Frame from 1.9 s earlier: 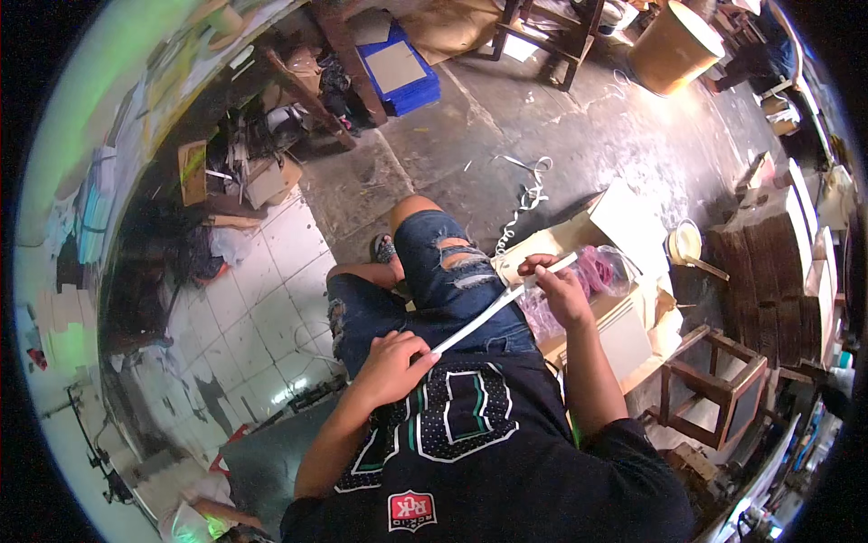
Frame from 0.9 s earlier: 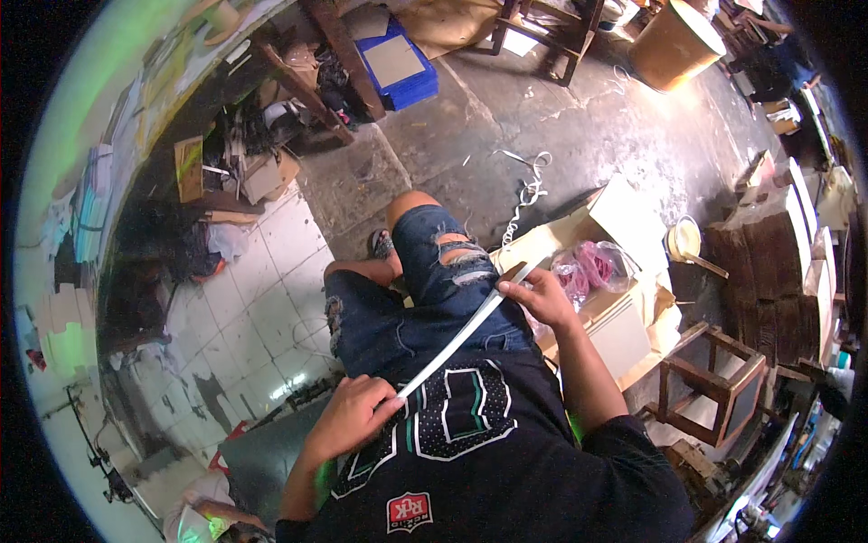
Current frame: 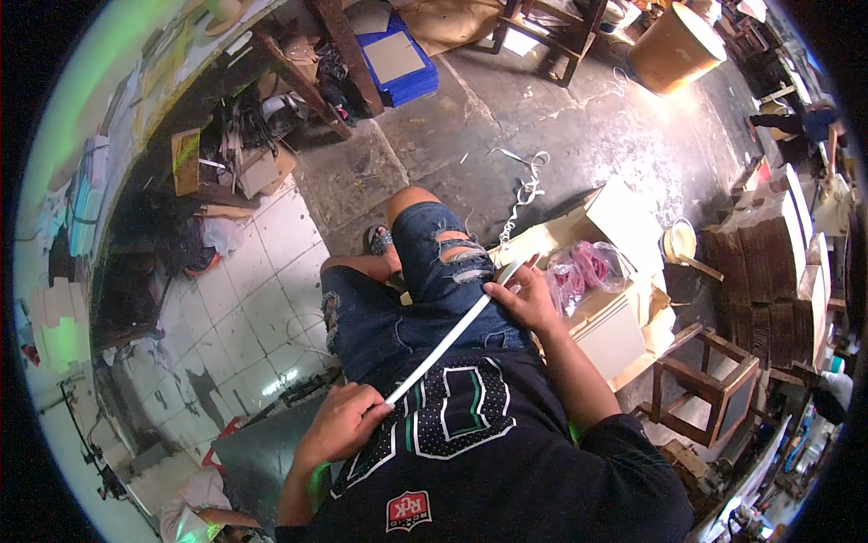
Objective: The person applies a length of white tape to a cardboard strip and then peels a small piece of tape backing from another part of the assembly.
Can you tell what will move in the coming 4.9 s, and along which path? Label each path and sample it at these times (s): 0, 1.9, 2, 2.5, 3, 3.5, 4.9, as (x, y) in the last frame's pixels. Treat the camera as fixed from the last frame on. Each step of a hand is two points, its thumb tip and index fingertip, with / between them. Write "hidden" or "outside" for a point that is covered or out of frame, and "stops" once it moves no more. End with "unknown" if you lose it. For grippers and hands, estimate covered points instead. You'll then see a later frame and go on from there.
roll of white tape: (515, 267) (512, 291) (512, 292) (489, 260) (461, 245) stops
long thin white strip: (439, 350) (427, 350) (438, 340) (452, 327) (456, 316) (574, 226) (483, 299)
left hand: (389, 405)/(378, 405) (375, 377)/(365, 357) (397, 365)/(388, 343) (444, 330)/(440, 327) (444, 329)/(446, 334) stops
right hand: (489, 286)/(500, 279) (475, 309)/(484, 298) (475, 311)/(484, 300) (463, 299)/(474, 287) (489, 295)/(489, 279) (754, 65)/(753, 54) (538, 262)/(537, 273)

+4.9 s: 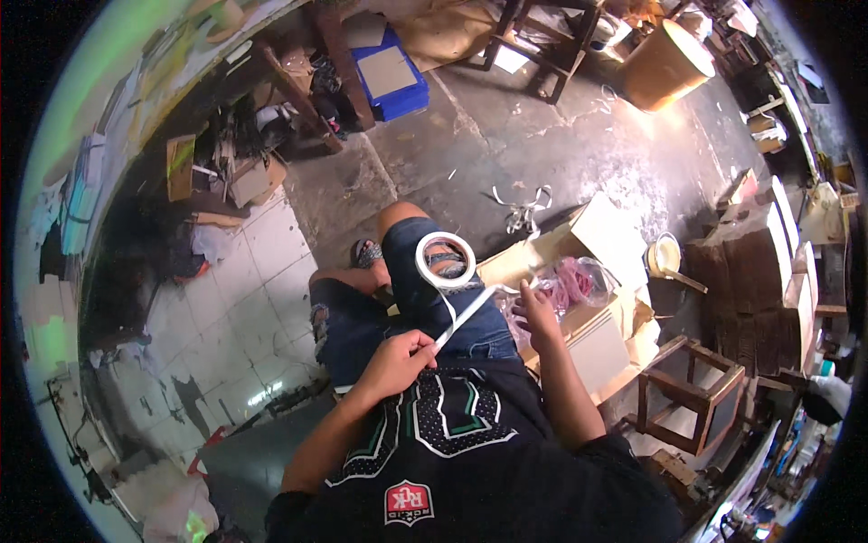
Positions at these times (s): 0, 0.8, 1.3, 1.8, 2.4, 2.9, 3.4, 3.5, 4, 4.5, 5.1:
roll of white tape: (445, 259) (445, 259) (445, 259) (445, 259) (448, 243) (535, 280) (519, 278) (518, 277) (509, 279) stops
long thin white strip: (468, 312) (508, 285) (585, 216) (534, 290) (469, 316) (462, 326) (453, 335) (452, 335) (440, 336) (439, 337) (426, 351)
left hand: (433, 344)/(431, 348) (439, 349)/(437, 353) (443, 347)/(441, 351) (444, 350)/(441, 352) (437, 345)/(435, 347) (427, 347)/(428, 350) (414, 365)/(414, 368) (411, 370)/(411, 370) (396, 371)/(398, 371) (395, 374)/(398, 373) (372, 398)/(371, 393)
right hand: (522, 277)/(521, 287) (586, 174)/(582, 177) unknown

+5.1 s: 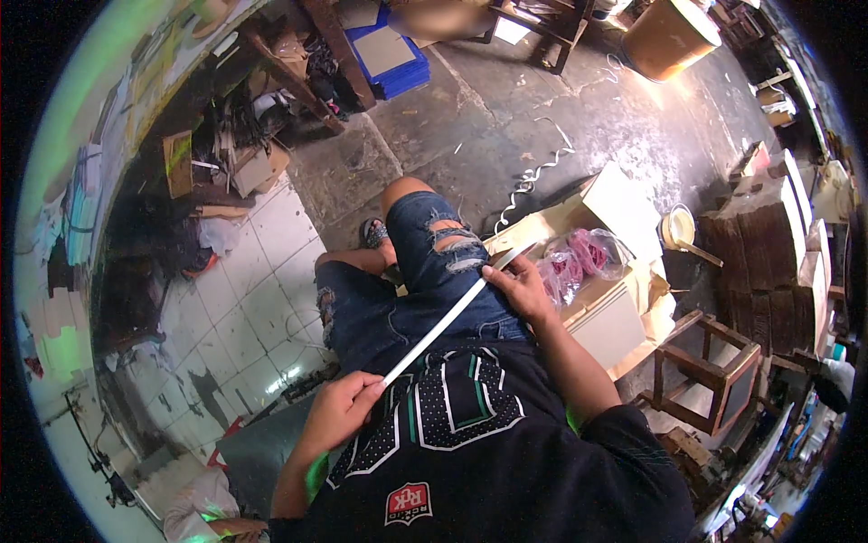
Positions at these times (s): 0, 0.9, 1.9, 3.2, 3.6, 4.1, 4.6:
long thin white strip: (435, 331) (424, 344) (410, 358) (392, 367) (385, 371) (382, 370) (378, 371)
left hand: (380, 383)/(379, 377) (355, 408)/(355, 404) (324, 436)/(323, 428) (274, 457)/(273, 452) (269, 463)/(266, 455) (263, 463)/(262, 457) (251, 464)/(248, 459)

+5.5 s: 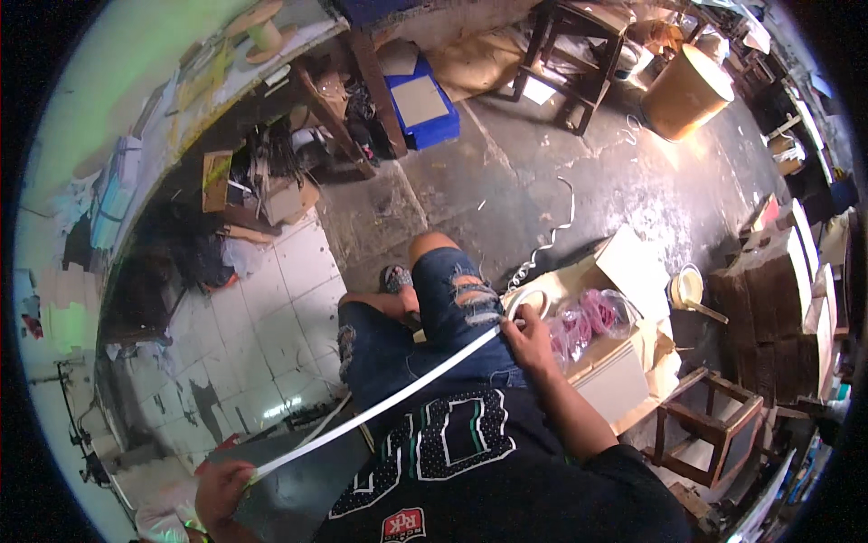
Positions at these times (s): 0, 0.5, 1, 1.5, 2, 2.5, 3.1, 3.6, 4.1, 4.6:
long thin white strip: (387, 403) (481, 338) (481, 342) (476, 352) (466, 360) (459, 365) (445, 376) (436, 382) (427, 384) (486, 340)
left hand: (250, 472)/(250, 471) (454, 346)/(442, 345) (461, 360)/(449, 362) (433, 389)/(423, 391) (421, 400)/(411, 403) (412, 404)/(403, 410) (385, 426)/(376, 430) (362, 439)/(354, 443) (344, 443)/(338, 447) (470, 354)/(463, 355)
right hand: (503, 317)/(510, 315) (501, 317)/(510, 308) (517, 309)/(509, 310) (532, 298)/(525, 302) (513, 309)/(511, 307) (508, 312)/(507, 308) stops

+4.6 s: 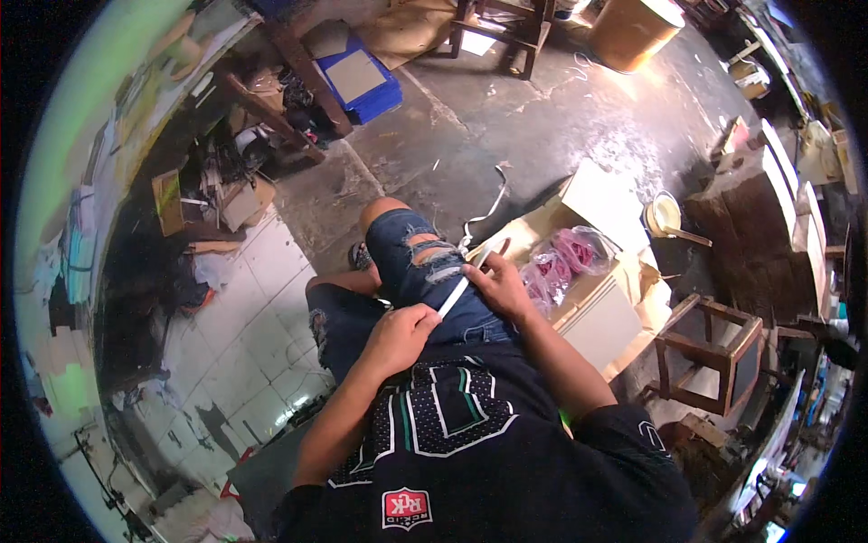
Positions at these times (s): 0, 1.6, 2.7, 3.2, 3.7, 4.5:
roll of white tape: (488, 254) (488, 251) (497, 251) (423, 286) stops
long thin white strip: (453, 297) (427, 335) (409, 339) (428, 328) (461, 304) (595, 235)
left hand: (436, 315)/(431, 317) (381, 395)/(379, 396) (360, 388)/(359, 390) (432, 340)/(421, 333) (449, 323)/(439, 300) (451, 315)/(440, 297)
right hand: (465, 266)/(471, 262) (471, 255)/(467, 255) (465, 262)/(478, 260) (438, 316)/(421, 295) (483, 297)/(475, 280) (789, 85)/(784, 56)

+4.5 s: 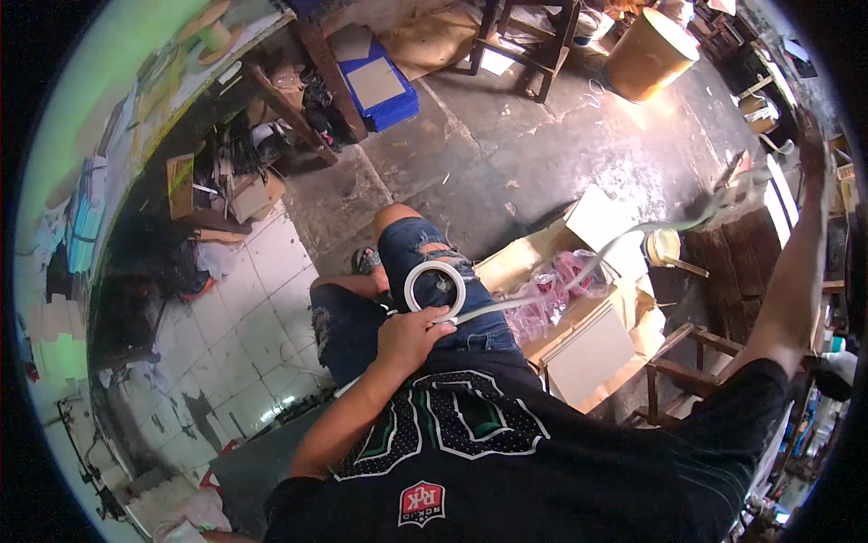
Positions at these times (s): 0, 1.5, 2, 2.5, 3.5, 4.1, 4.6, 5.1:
roll of white tape: (434, 289) (434, 289) (432, 293) (415, 270) (495, 272) (495, 272) (495, 269) (489, 267)
long thin white strip: (597, 258) (368, 371) (371, 370) (356, 383) (441, 331) (437, 337) (434, 341) (430, 347)
left hand: (453, 324)/(444, 306) (466, 318)/(459, 300) (464, 314)/(452, 302) (441, 333)/(439, 326) (401, 365)/(405, 354) (391, 376)/(392, 368) (384, 385)/(385, 379) (384, 398)/(379, 385)
right hand: (794, 122)/(792, 94) (570, 153)/(575, 150) (438, 260)/(450, 245) (415, 299)/(433, 286) (481, 286)/(485, 280) (489, 276)/(485, 271) (481, 280)/(478, 275) (474, 279)/(474, 277)

